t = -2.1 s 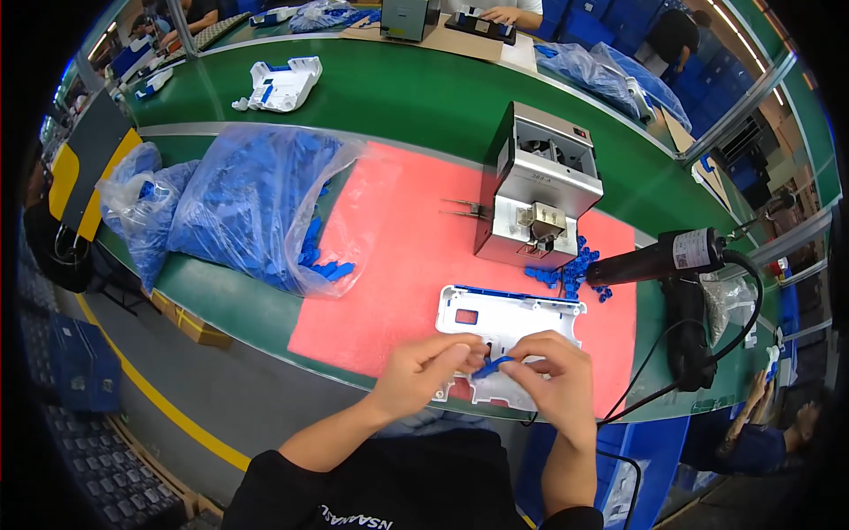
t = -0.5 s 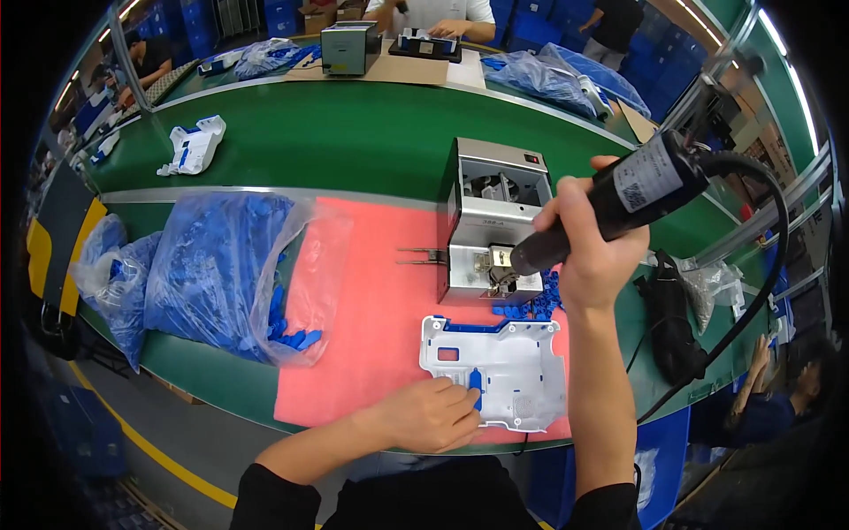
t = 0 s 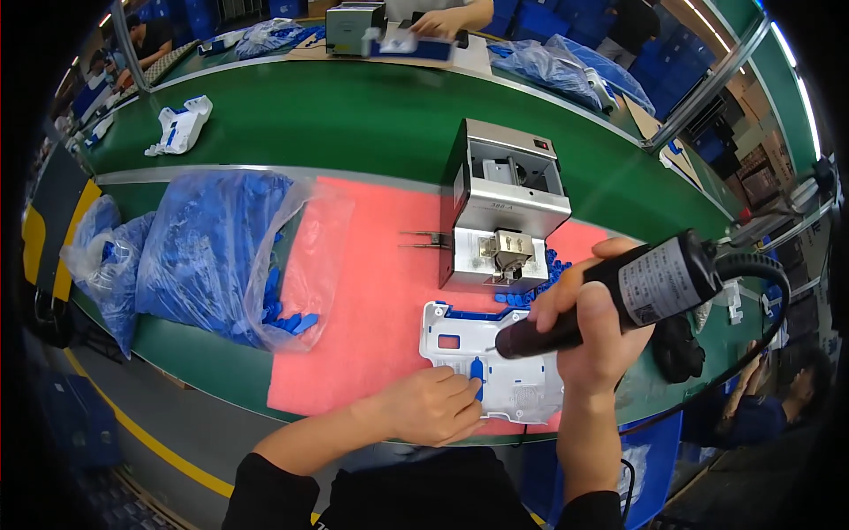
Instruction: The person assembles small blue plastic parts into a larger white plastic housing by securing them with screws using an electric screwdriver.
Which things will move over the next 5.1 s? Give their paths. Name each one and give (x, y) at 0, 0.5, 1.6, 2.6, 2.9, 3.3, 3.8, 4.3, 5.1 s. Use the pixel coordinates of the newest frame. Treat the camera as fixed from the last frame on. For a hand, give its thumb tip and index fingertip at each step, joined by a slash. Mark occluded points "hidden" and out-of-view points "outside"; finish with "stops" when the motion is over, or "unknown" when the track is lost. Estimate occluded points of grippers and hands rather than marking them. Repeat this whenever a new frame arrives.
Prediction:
black electric screwdriver: (613, 294) (587, 292) (627, 190) (592, 336) (587, 356) (612, 286) (611, 244) (581, 329) (577, 355)
left hand: (475, 424)/(467, 405) (475, 422)/(465, 406) (474, 420)/(467, 406) (471, 420)/(469, 403) (472, 421)/(468, 405) (477, 420)/(469, 397) (478, 418)/(450, 398) stops
right hand: (587, 282)/(597, 237) (561, 276)/(571, 246) (606, 153)/(603, 160) (548, 333)/(575, 297) (532, 348)/(557, 322) (587, 269)/(588, 253) (583, 223)/(588, 207) (527, 329)/(556, 288) (519, 352)/(541, 332)

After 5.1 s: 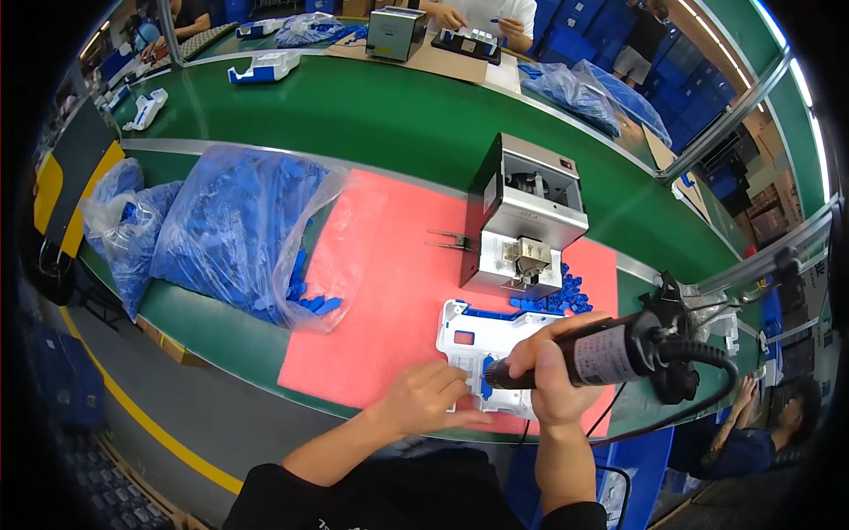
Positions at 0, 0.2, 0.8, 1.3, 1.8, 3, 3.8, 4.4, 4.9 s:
white plastic housing: (501, 351) (502, 351) (508, 359) (503, 358) (502, 358) (501, 364) (407, 317) (421, 127) (438, 128)
long blue plastic insert: (487, 376) (487, 376) (487, 376) (487, 376) (487, 376) (474, 372) (386, 335) (402, 140) (422, 136)
black electric screwdriver: (584, 355) (578, 384) (627, 217) (564, 310) (484, 288) (687, 353) (661, 292) stops
left hand: (485, 416)/(458, 393) (486, 414)/(457, 393) (484, 416)/(457, 393) (479, 422)/(458, 397) (479, 423)/(459, 400) (454, 406)/(464, 399) (382, 372)/(371, 371) (398, 159)/(397, 146) (416, 151)/(414, 120)
right hand: (536, 343)/(556, 327) (528, 347)/(546, 333) (590, 182)/(598, 185) (570, 367)/(593, 322) (553, 377)/(579, 345) (621, 346)/(661, 332) (571, 381)/(573, 377) (570, 380)/(571, 375) (579, 367)/(581, 361)

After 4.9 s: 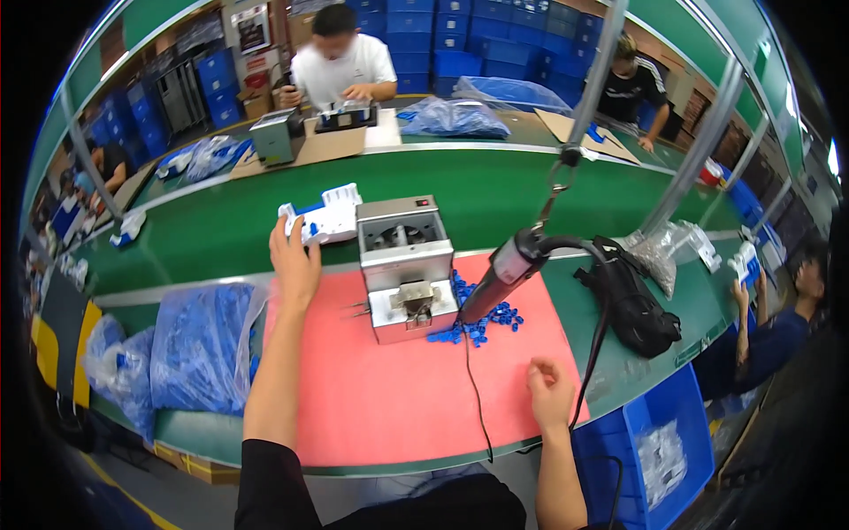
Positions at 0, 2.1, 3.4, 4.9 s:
white plastic housing: (322, 217) (187, 244) stops
long blue plastic insert: (313, 229) (180, 261) stops
left hand: (314, 244)/(301, 219) (344, 293)/(339, 278) (345, 294)/(340, 279) (350, 296)/(346, 283)
right hand: (534, 368)/(535, 361) (504, 311)/(507, 303) (498, 306)/(503, 300) (488, 309)/(492, 303)

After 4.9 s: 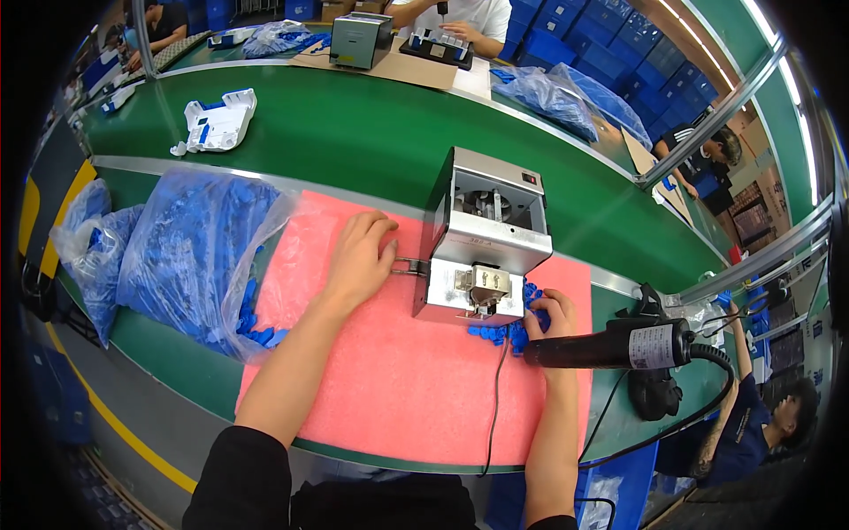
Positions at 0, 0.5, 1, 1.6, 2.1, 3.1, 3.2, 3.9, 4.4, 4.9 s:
pile of small blue plastic parts: (523, 322) (522, 319) (496, 297) (487, 294) (509, 306) (525, 316) (525, 316) (525, 316) (514, 335) (504, 332)
left hand: (391, 244)/(392, 227) (389, 244)/(390, 228) (362, 236)/(362, 216) (367, 237)/(368, 221) (379, 251)/(382, 241) (376, 259)/(382, 246) (377, 262)/(383, 246) (413, 269)/(414, 257) (412, 269)/(411, 262) (409, 268)/(407, 262)
right hand: (530, 314)/(536, 308) (536, 314)/(541, 309) (504, 304)/(509, 300) (502, 301)/(518, 279) (513, 294)/(520, 295) (522, 290)/(526, 287) (523, 291)/(527, 287) (546, 302)/(547, 293) (521, 304)/(528, 288) (519, 295)/(527, 311)

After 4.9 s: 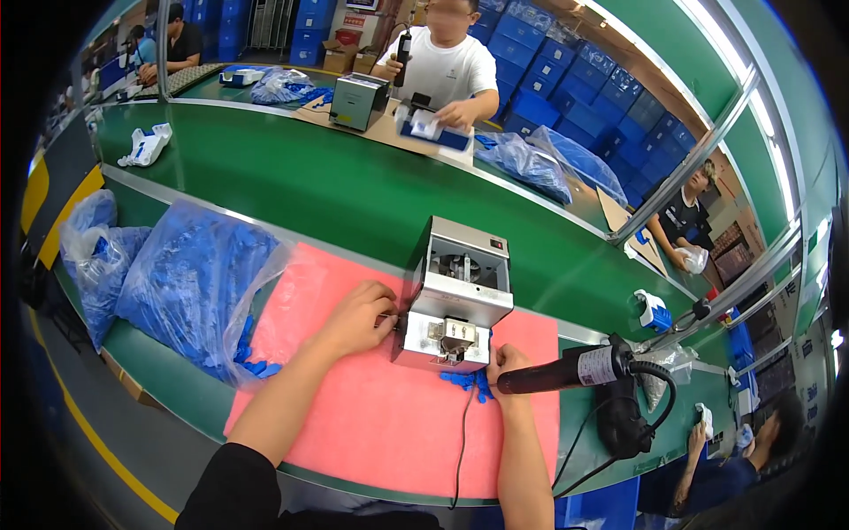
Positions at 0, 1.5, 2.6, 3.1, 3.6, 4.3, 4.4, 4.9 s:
pile of small blue plastic parts: (475, 379) (481, 374) (481, 374) (491, 371) stops
left hand: (393, 320)/(391, 314) (387, 323)/(388, 315) (393, 322)/(392, 316) (392, 322)/(393, 314) (388, 325)/(387, 318) (369, 314)/(374, 305) stops
right hand: (492, 348)/(499, 362) (517, 344)/(515, 345) (501, 337)/(507, 325) (503, 350)/(509, 335) (547, 321)/(558, 316) (551, 301)/(550, 306) (547, 300)/(544, 304) (470, 347)/(479, 328)

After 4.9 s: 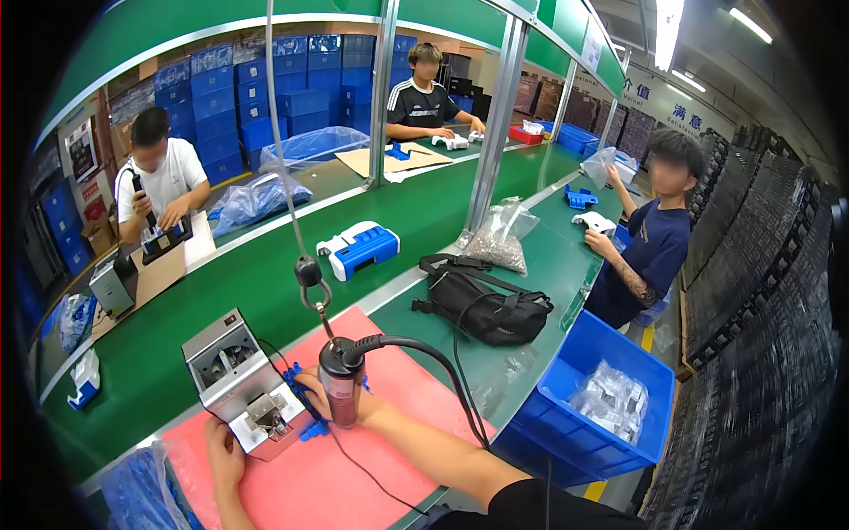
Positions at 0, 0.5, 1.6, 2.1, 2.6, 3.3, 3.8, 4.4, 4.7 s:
left hand: (235, 439)/(232, 431) (240, 440)/(235, 434) (230, 442)/(226, 433) (235, 440)/(232, 431) (242, 439)/(236, 434) (233, 441)/(229, 432) (246, 432)/(244, 429) (236, 424)/(235, 418) (175, 360)/(174, 356)
right hand: (308, 395)/(297, 376) (313, 392)/(294, 374) (294, 382)/(287, 370) (302, 388)/(297, 374) (305, 389)/(295, 379) (308, 386)/(306, 379) (334, 380)/(335, 371) (343, 355)/(348, 354) (343, 352)/(351, 358)

